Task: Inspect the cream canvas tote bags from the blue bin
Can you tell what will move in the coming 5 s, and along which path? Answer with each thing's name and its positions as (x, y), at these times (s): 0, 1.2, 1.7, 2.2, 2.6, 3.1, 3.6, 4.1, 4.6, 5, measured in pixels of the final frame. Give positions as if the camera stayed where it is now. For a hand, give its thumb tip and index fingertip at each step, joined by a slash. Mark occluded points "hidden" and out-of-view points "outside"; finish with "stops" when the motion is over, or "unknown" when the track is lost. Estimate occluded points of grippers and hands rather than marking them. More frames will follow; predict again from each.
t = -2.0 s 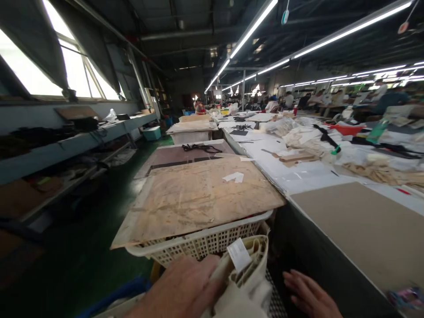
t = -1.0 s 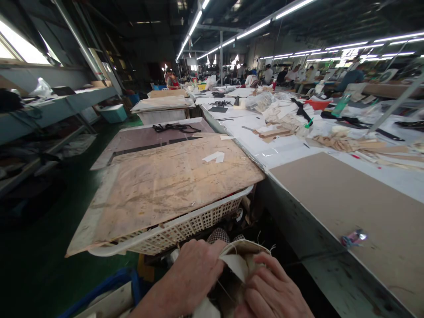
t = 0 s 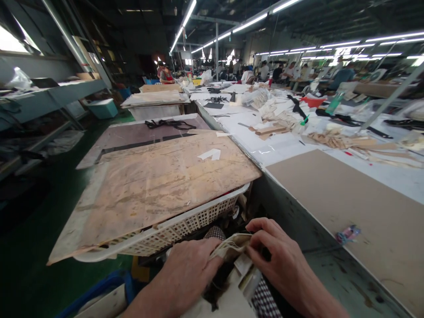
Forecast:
cream canvas tote bag: (233, 283) hidden hidden (248, 278) (244, 290) (246, 282) (241, 281) (241, 280) (232, 292) outside

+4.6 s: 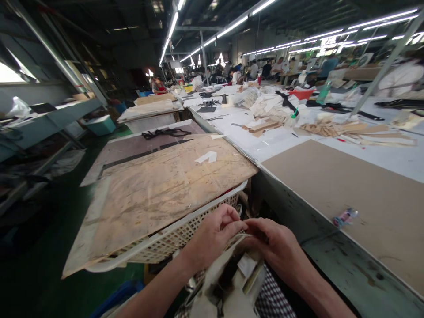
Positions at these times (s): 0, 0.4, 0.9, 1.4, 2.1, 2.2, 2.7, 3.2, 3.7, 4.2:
cream canvas tote bag: (232, 281) (232, 306) (233, 317) (228, 300) (228, 277) (230, 272) (230, 269) (234, 277) (231, 279) (224, 275)
left hand: (242, 229)/(239, 227) (209, 309)/(205, 283) (209, 316)/(205, 298) (198, 283)/(203, 276) (202, 256)/(209, 252) (203, 254)/(210, 252) (205, 255)/(209, 259) (214, 255)/(212, 264) (235, 243)/(230, 246) (236, 238)/(227, 248)
right hand: (249, 239)/(243, 230) (240, 244)/(234, 243) (242, 239)/(240, 235) (242, 235)/(240, 233) (242, 230)/(239, 235) (242, 230)/(240, 236) (243, 231)/(243, 240) (242, 234)/(241, 243) (238, 235)/(240, 249) (238, 233)/(238, 247)

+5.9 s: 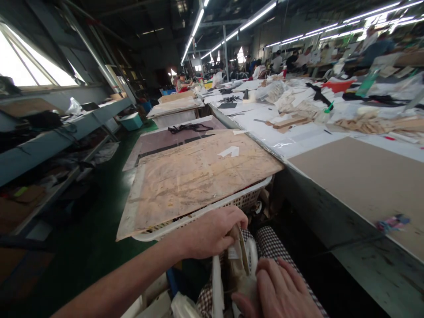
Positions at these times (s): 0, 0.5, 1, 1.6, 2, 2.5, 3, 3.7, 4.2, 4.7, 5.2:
cream canvas tote bag: (237, 276) (247, 272) (239, 270) (238, 271) (237, 273) (236, 270) (237, 268) (237, 272) (240, 278) (242, 271) (245, 267)
left hand: (227, 238)/(243, 232) (234, 233)/(252, 238) (223, 243)/(232, 234) (228, 234)/(225, 235) (225, 235)/(224, 238) (218, 236)/(222, 236) (213, 235)/(217, 237) (212, 241)/(217, 243) (217, 247)/(219, 249) (223, 232)/(222, 233) (222, 237)/(225, 228)

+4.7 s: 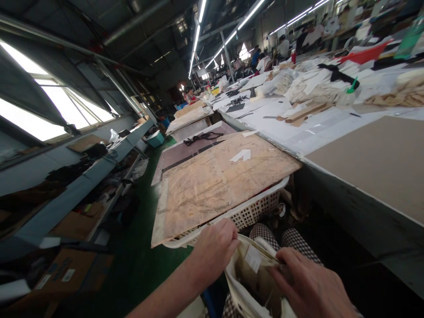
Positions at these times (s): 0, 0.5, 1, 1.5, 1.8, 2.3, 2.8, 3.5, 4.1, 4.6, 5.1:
cream canvas tote bag: (256, 281) (258, 277) (261, 281) (256, 283) (256, 280) (254, 283) (255, 281) (259, 280) (272, 280) (273, 282) (269, 279)
left hand: (235, 241)/(235, 242) (233, 247)/(235, 238) (236, 245)/(237, 241) (238, 245)/(241, 243) (238, 244)/(240, 242) (235, 243)/(242, 241) (242, 248)/(242, 251) (243, 252)/(245, 244) (260, 247)/(257, 251) (260, 243)/(256, 244) (256, 240)/(254, 243)
right hand: (279, 264)/(281, 270) (279, 259)/(278, 252) (273, 256)/(273, 261) (256, 252)/(254, 255) (257, 255)/(252, 262) (262, 257)/(255, 267) (266, 253)/(260, 260) (271, 255)/(268, 260) (286, 264)/(280, 249) (288, 264)/(287, 266) (282, 258)/(282, 264)

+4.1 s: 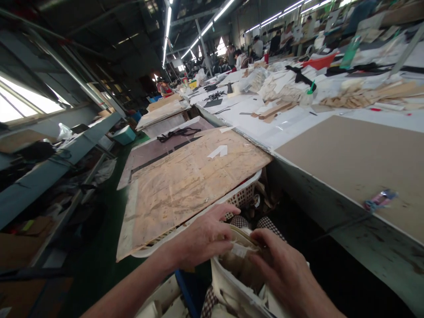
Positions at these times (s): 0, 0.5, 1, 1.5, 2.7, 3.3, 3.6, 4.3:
cream canvas tote bag: (242, 276) (243, 277) (240, 275) (239, 274) (243, 289) (230, 274) (229, 277) (233, 307)
left hand: (232, 245)/(229, 250) (231, 241)/(227, 243) (228, 238)/(225, 242) (226, 236)/(223, 240) (229, 247)/(216, 233) (212, 263)/(214, 237) (206, 259)/(225, 247) (215, 283)/(225, 272)
right hand: (256, 256)/(251, 243) (258, 256)/(257, 258) (253, 251)/(252, 257) (250, 246)/(250, 252) (255, 263)/(236, 262) (227, 245)/(218, 243) (233, 246)/(225, 254) (224, 283)/(236, 279)

